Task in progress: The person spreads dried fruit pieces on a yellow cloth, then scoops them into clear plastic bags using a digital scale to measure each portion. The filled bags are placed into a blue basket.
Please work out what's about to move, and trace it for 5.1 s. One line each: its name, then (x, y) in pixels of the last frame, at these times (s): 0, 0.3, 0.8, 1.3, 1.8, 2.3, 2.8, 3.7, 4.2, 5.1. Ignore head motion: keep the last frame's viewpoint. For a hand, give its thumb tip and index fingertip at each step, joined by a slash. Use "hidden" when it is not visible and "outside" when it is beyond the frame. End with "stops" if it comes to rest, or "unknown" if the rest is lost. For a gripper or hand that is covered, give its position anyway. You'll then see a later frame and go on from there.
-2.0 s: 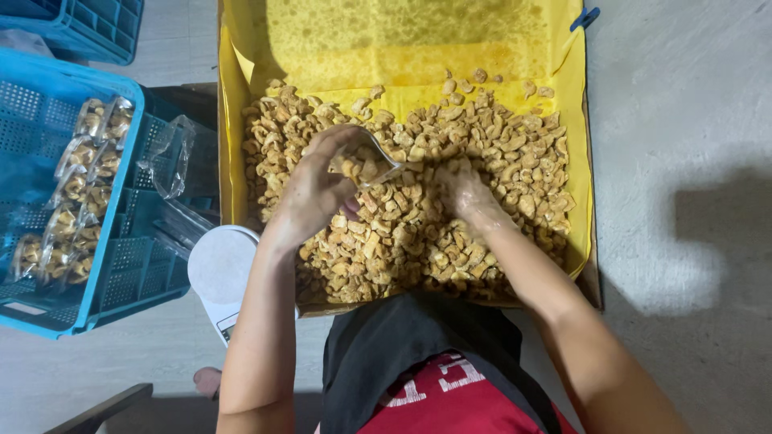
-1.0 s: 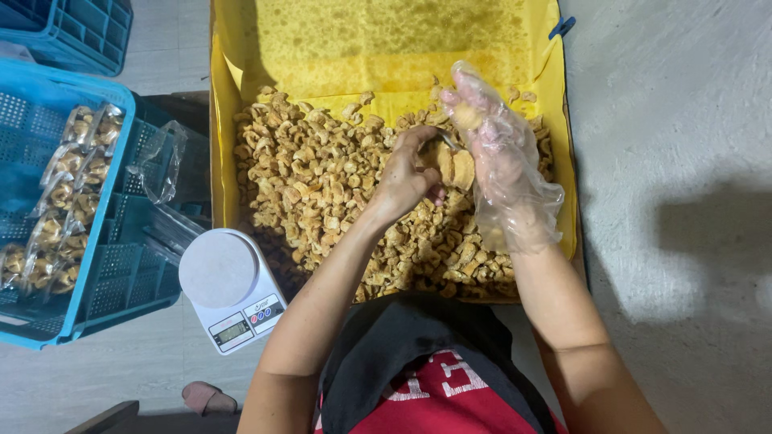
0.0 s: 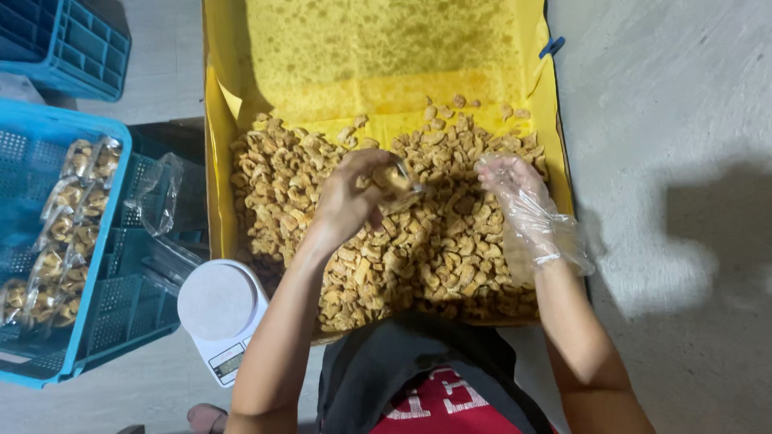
clear plastic stand-up pouch: (393, 183) (385, 187) (375, 195) (406, 201) (397, 198) (382, 202) (237, 277) (125, 347) (150, 324) (235, 213)
left hand: (380, 190)/(393, 157) (370, 200)/(378, 162) (356, 213)/(366, 167) (397, 214)/(406, 170) (394, 206)/(398, 183) (367, 212)/(382, 172) (203, 301)/(199, 259) (48, 382)/(69, 377) (175, 351)/(136, 326) (153, 209)/(153, 212)
right hand: (488, 170)/(489, 159) (472, 193)/(468, 181) (416, 214)/(411, 197) (421, 207)/(417, 190) (410, 204)/(390, 184) (505, 179)/(501, 156) (453, 224)/(449, 206) (422, 236)/(422, 218) (419, 240)/(419, 222) (320, 231)/(302, 218)

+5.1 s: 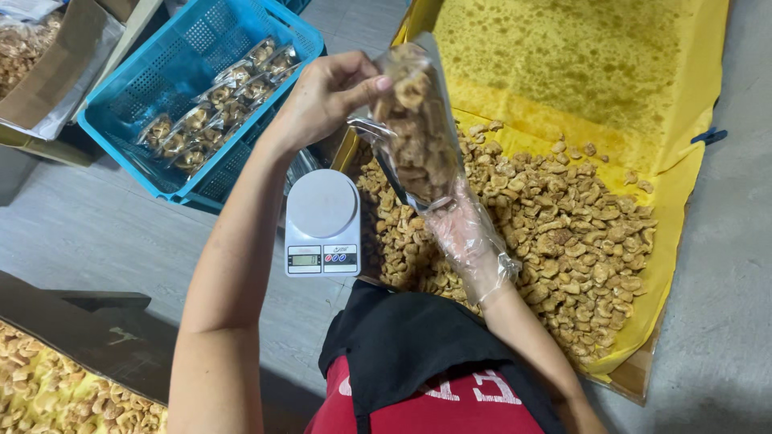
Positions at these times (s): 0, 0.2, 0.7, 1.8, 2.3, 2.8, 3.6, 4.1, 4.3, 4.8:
clear plastic stand-up pouch: (416, 127) (421, 134) (427, 251) (422, 258) (416, 264) (412, 258) (112, 42) (193, 117) (185, 105) (185, 105)
left hand: (384, 84)/(372, 90) (407, 107)/(390, 98) (430, 190)/(427, 186) (423, 190)/(423, 178) (420, 204)/(404, 199) (372, 205)/(349, 202) (102, 54)/(102, 26) (192, 124)/(194, 106) (187, 110)/(177, 94) (295, 192)/(292, 195)
right hand: (460, 180)/(439, 169) (458, 194)/(447, 177) (450, 198)/(444, 170) (454, 192)/(450, 189) (445, 193)/(445, 195) (435, 193)/(429, 186) (342, 153)/(345, 147) (375, 170)/(378, 176) (368, 167)/(374, 172) (374, 183)/(372, 174)

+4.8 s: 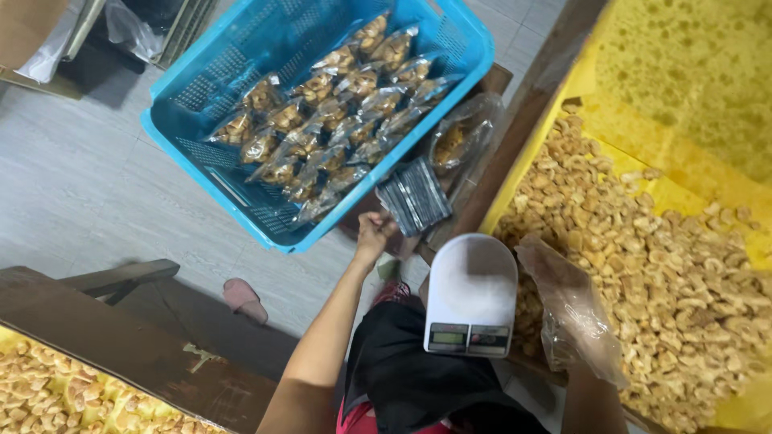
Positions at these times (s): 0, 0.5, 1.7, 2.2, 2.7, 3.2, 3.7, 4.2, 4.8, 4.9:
clear plastic stand-up pouch: hidden (399, 197) (620, 280) (644, 264) (622, 272) (681, 302) (720, 326) (671, 306) (741, 353) (750, 349)
left hand: (393, 217)/(386, 217) (383, 207)/(381, 207) (622, 315)/(615, 313) (621, 306)/(626, 304) (615, 314)/(647, 288) (665, 310)/(654, 264) (626, 276)/(610, 243) (637, 272)/(620, 258) (640, 275)/(624, 271) (635, 270)/(623, 267)
right hand: (551, 274)/(531, 246) (608, 332)/(598, 305) (648, 322)/(633, 309) (632, 310)/(621, 312) (651, 291)/(635, 301) (693, 321)/(670, 326) outside (695, 344)/(686, 339) outside outside

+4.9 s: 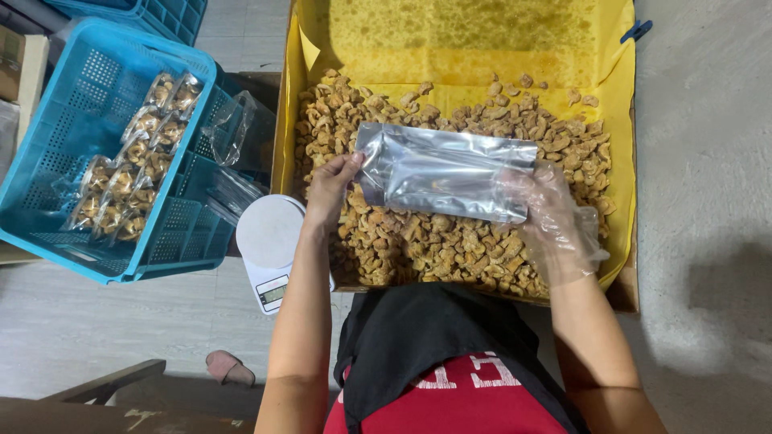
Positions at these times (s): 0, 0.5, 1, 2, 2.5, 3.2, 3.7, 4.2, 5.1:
clear plastic stand-up pouch: (446, 172) (437, 155) (333, 150) (326, 178) (368, 172) (492, 156) (474, 148) (428, 146) (425, 160)
left hand: (357, 159)/(365, 163) (399, 181)/(406, 167) (308, 172)/(320, 129) (299, 207)/(302, 164) (355, 194)/(361, 146) (488, 179)/(477, 135) (467, 165)/(465, 123) (410, 158)/(407, 116) (411, 187)/(410, 130)
right hand: (519, 176)/(507, 165) (455, 157)/(436, 149) (381, 219)/(397, 160) (421, 211)/(414, 177) (430, 199)/(431, 194) (530, 140)/(530, 120) (547, 149)/(541, 96) (451, 242)/(441, 185) (475, 201)/(478, 171)

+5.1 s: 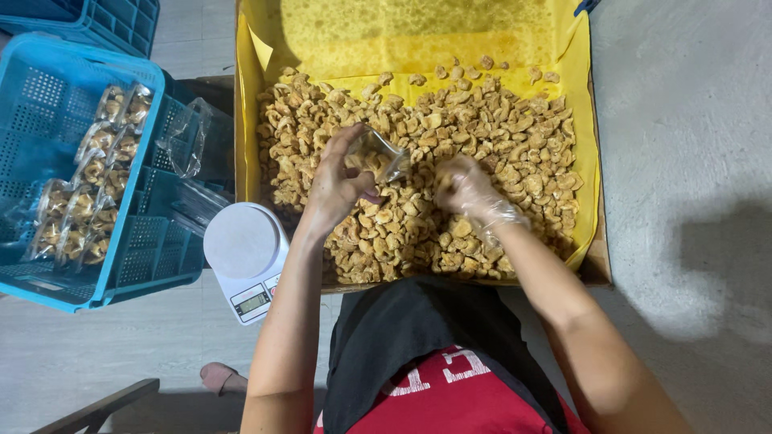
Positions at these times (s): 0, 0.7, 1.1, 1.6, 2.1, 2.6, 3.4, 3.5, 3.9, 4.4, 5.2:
clear plastic stand-up pouch: (380, 156) (440, 149) (436, 150) (439, 144) (400, 159) (358, 155) (428, 161) (427, 160) (409, 153) (415, 158) (401, 149)
handful of dried fruit pieces: (449, 184) (456, 125) (444, 133) hidden hidden hidden hidden hidden hidden hidden hidden
handful of dried fruit pieces: hidden hidden hidden hidden hidden hidden (507, 158) (504, 140) (418, 140) hidden hidden
left hand: (368, 184)/(363, 126) (438, 173)/(424, 119) (440, 171)/(429, 130) (433, 163)/(429, 122) (406, 158)/(411, 134) (335, 177)/(348, 126) (417, 170)/(434, 136) (417, 175)/(427, 143) (415, 170)/(409, 134) (417, 165)/(421, 132) (377, 179)/(396, 138)
right hand: (443, 189)/(444, 159) (490, 81)/(470, 69) (491, 83)/(470, 61) (482, 99)/(481, 71) (568, 144)/(569, 143) (501, 170)/(538, 140) (495, 150)/(499, 130) (503, 131)/(507, 109) (433, 103)/(436, 84) (580, 79)/(599, 70) (520, 78)/(522, 75)

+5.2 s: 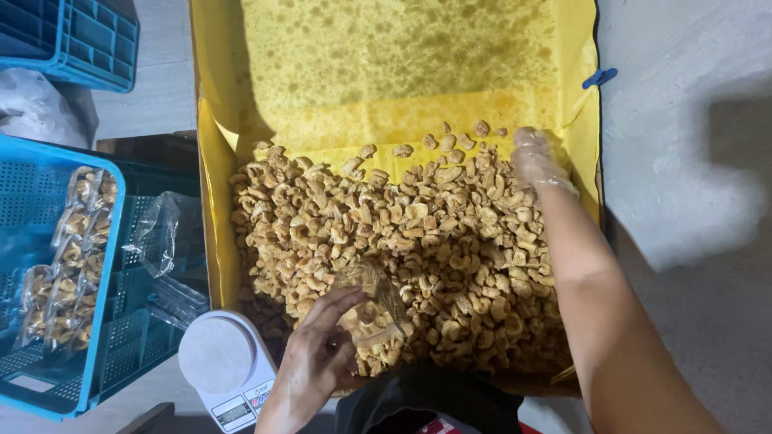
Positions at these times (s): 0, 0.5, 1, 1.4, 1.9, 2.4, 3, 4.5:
clear plastic stand-up pouch: (370, 307) (366, 301) (378, 337) (403, 294) (414, 313) (390, 303) (350, 318) (166, 405)
handful of dried fruit pieces: hidden hidden hidden (450, 293) (404, 327) hidden hidden hidden
left hand: (344, 350)/(365, 294) (341, 343)/(356, 288) (348, 401)/(370, 334) (384, 333)/(395, 285) (390, 342)/(400, 295) (370, 340)/(381, 290) (316, 356)/(321, 315) (464, 384)/(472, 370)
right hand: (519, 151)/(522, 144) (418, 167)/(419, 158) (429, 237)/(425, 226) (462, 288)/(453, 258) (499, 292)/(502, 267) (536, 276)/(551, 258) (481, 277)/(482, 253) (328, 371)/(306, 338)

